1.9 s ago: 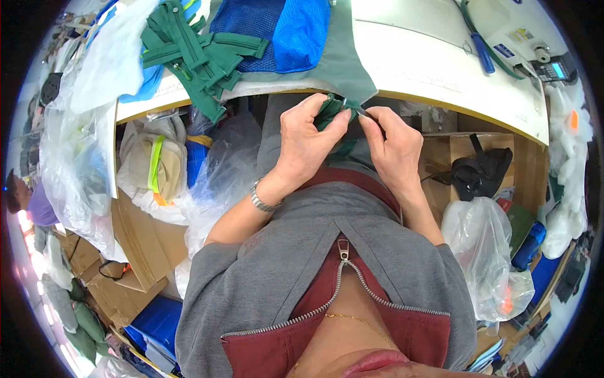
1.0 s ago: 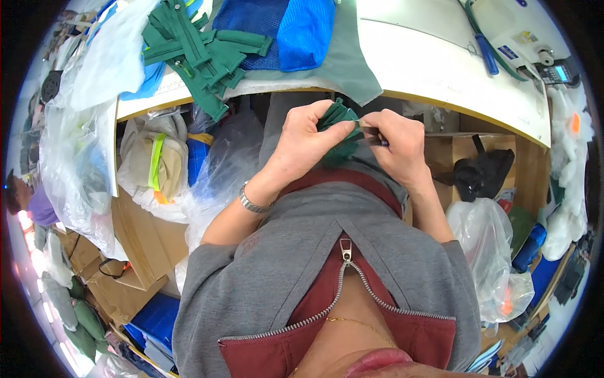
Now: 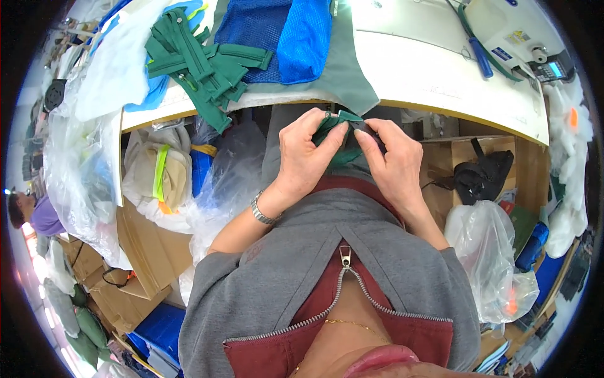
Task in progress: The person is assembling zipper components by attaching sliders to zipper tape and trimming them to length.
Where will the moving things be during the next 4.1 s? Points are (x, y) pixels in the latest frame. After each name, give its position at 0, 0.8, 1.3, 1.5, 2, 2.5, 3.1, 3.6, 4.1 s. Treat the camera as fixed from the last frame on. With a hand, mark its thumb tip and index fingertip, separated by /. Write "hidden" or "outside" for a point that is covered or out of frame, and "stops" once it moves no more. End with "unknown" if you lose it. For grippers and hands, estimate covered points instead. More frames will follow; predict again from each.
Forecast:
green zipper strip: (340, 129) (341, 126) (345, 131) (343, 140) (339, 135) (338, 147) (337, 151) (321, 162) (372, 152)
small white label: (340, 116) (336, 118) (338, 125) (344, 132) (333, 127) (346, 138) (348, 144) (419, 114) (434, 150)
left hand: (343, 128)/(333, 129) (338, 131)/(332, 129) (336, 136)/(334, 131) (336, 144)/(333, 141) (336, 137)/(329, 132) (337, 149)/(332, 145) (335, 153)/(333, 151) (325, 160)/(323, 162) (348, 140)/(354, 134)
right hand: (361, 135)/(368, 128) (357, 138)/(362, 133) (355, 140)/(365, 135) (356, 143)/(355, 151) (352, 139)/(360, 134) (353, 149)/(352, 159) (355, 153)/(357, 154) (423, 119)/(423, 118) (434, 154)/(431, 154)

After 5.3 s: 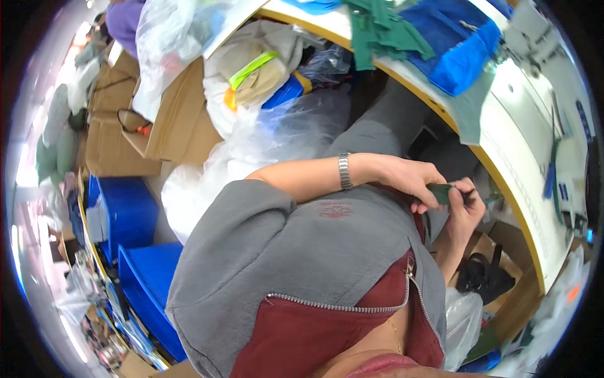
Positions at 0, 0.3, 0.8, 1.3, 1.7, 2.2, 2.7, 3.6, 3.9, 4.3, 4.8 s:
thread snips: (467, 198) (512, 197) (405, 140) (412, 159) (416, 134) (420, 80) (415, 107) (454, 47) (463, 79) (441, 112) (418, 152)
green zipper strip: (440, 194) (439, 167) (258, 57) (260, 56) (258, 52) stops
green zipper strip: hidden hidden hidden hidden hidden (397, 27) (401, 33) (406, 31) (429, 84) (419, 90) (351, 90)
left hand: (438, 207)/(436, 210) (403, 169)/(402, 164) (266, 59)/(269, 65) (272, 60)/(266, 53) (325, 59)/(326, 65) (380, 34)/(404, 44) outside (408, 36)/(422, 37) (410, 95)/(421, 91) (420, 60)/(424, 64) (287, 31)/(295, 30)
right hand: (450, 189)/(452, 188) (495, 183)/(497, 179) (394, 139)/(395, 131) (411, 160)/(412, 158) (413, 68)/(416, 59) (426, 79)/(422, 55) (421, 106)/(421, 87) (440, 38)/(440, 39) (439, 72)/(438, 71) (419, 107)/(415, 111) (402, 160)/(403, 161)

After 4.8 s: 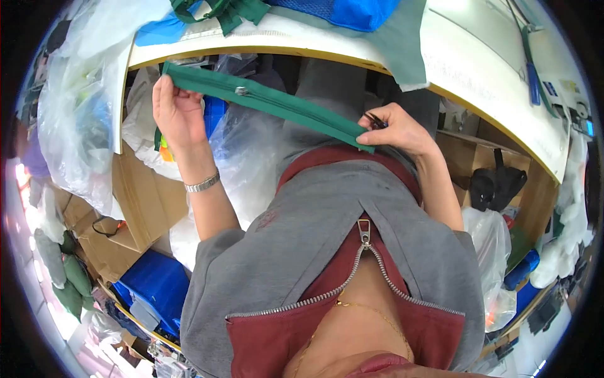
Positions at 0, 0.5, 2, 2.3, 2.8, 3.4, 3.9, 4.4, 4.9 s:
thread snips: (376, 121) (380, 123) (411, 119) (410, 117) (411, 116) (413, 117) (407, 124) (390, 138) (383, 139)
green zipper strip: (267, 101) (341, 127) (368, 133) (370, 138) (365, 139) (375, 132) (373, 136) (367, 134) (368, 134)
left hand: (163, 82)/(169, 73) (333, 123)/(337, 103) (363, 125)/(367, 131) (365, 130)/(367, 132) (361, 125)/(365, 123) (366, 123)/(368, 117) (362, 125)/(356, 118) stops
right hand: (361, 141)/(363, 137) (366, 145)/(352, 114) (387, 127)/(382, 125) (388, 126)/(382, 125) (385, 123)/(380, 121) (390, 118)/(387, 117) (382, 130)/(384, 118) (385, 144)/(394, 129) (384, 146)/(391, 132)

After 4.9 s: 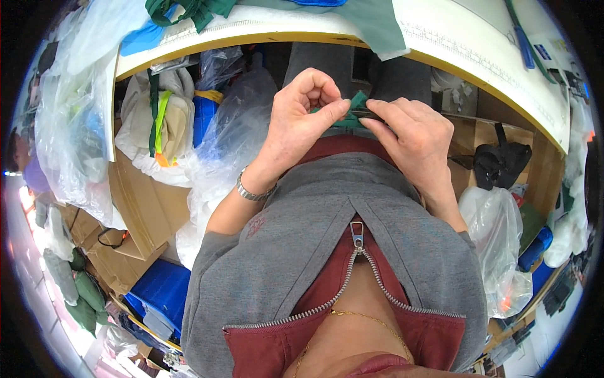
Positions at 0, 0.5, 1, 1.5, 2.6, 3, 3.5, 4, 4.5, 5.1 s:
thread snips: (369, 114) (365, 113) (359, 113) (383, 102) (385, 122) (386, 111) (383, 115) (367, 108) (362, 109) (369, 109)
green zipper strip: (353, 112) (350, 112) (348, 112) (360, 106) (336, 139) (359, 126) (357, 126) (348, 104) (348, 98) (340, 119)
left hand: (345, 104)/(335, 99) (343, 101)/(331, 97) (342, 102)/(329, 102) (348, 96)/(342, 87) (300, 74)/(301, 70) (345, 118)/(345, 108) (343, 110)/(338, 110) (332, 101)/(328, 102) (335, 106)/(334, 106) (327, 109)/(325, 109)
right hand: (371, 122)/(377, 106) (369, 121)/(375, 110) (367, 120)/(371, 109) (364, 111)/(361, 103) (364, 134)/(362, 136) (364, 120)/(364, 126) (363, 124)/(362, 117) (362, 115)/(371, 105) (355, 114)/(366, 106) (354, 116)/(352, 110)

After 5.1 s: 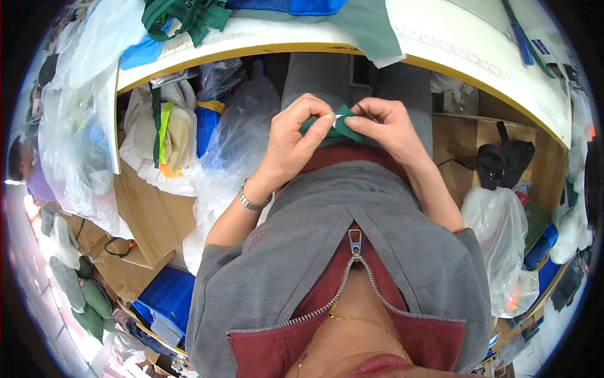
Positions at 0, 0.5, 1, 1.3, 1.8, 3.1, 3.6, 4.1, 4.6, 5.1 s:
thread snips: (368, 116) (365, 128) (370, 119) (365, 121) (362, 121) (395, 100) (375, 105) (334, 118) stops
green zipper strip: (340, 128) (338, 133) (345, 111) (350, 109) (350, 112) (356, 118) (277, 128) (153, 116) (158, 115) hidden
left hand: (326, 118)/(324, 118) (328, 130)/(322, 130) (328, 112)/(325, 115) (333, 114)/(330, 114) (336, 121)/(329, 119) (347, 129)/(353, 130) (225, 150)/(231, 144) (149, 123)/(153, 124) (153, 131)/(153, 130) (159, 31)/(150, 20)
right hand: (353, 123)/(351, 118) (349, 138)/(356, 134) (366, 128)/(372, 102) (359, 128)/(369, 116) (358, 128)/(371, 122) (369, 103)/(370, 108) (345, 110)/(338, 96) (331, 126)/(324, 114) (334, 121)/(330, 110) (323, 122)/(322, 116)

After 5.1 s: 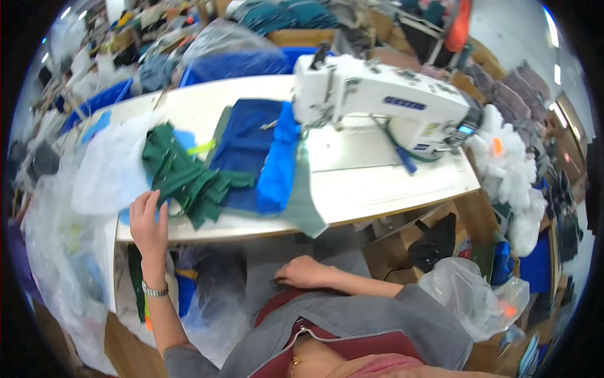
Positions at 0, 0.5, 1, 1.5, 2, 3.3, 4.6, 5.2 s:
thread snips: (292, 274) (294, 274) (296, 274) (293, 255) (292, 243) (296, 257) (305, 250) (302, 249)
green zipper strip: hidden (122, 122) (114, 140) (259, 256) (276, 270) (223, 281) (281, 281) (285, 281)
left hand: (161, 207)/(155, 195) (114, 112)/(120, 107) (60, 99)/(71, 86) (257, 268)/(265, 266) (273, 272)/(286, 277) (160, 276)/(153, 267) (280, 278)/(274, 270) (279, 277)/(268, 273)
right hand: (283, 282)/(280, 277) (297, 275)/(293, 270) (295, 277)/(291, 272) (281, 266)/(274, 256) (281, 252)/(283, 261) (289, 278)/(279, 268) (290, 265)/(286, 265) (290, 261)/(288, 266)

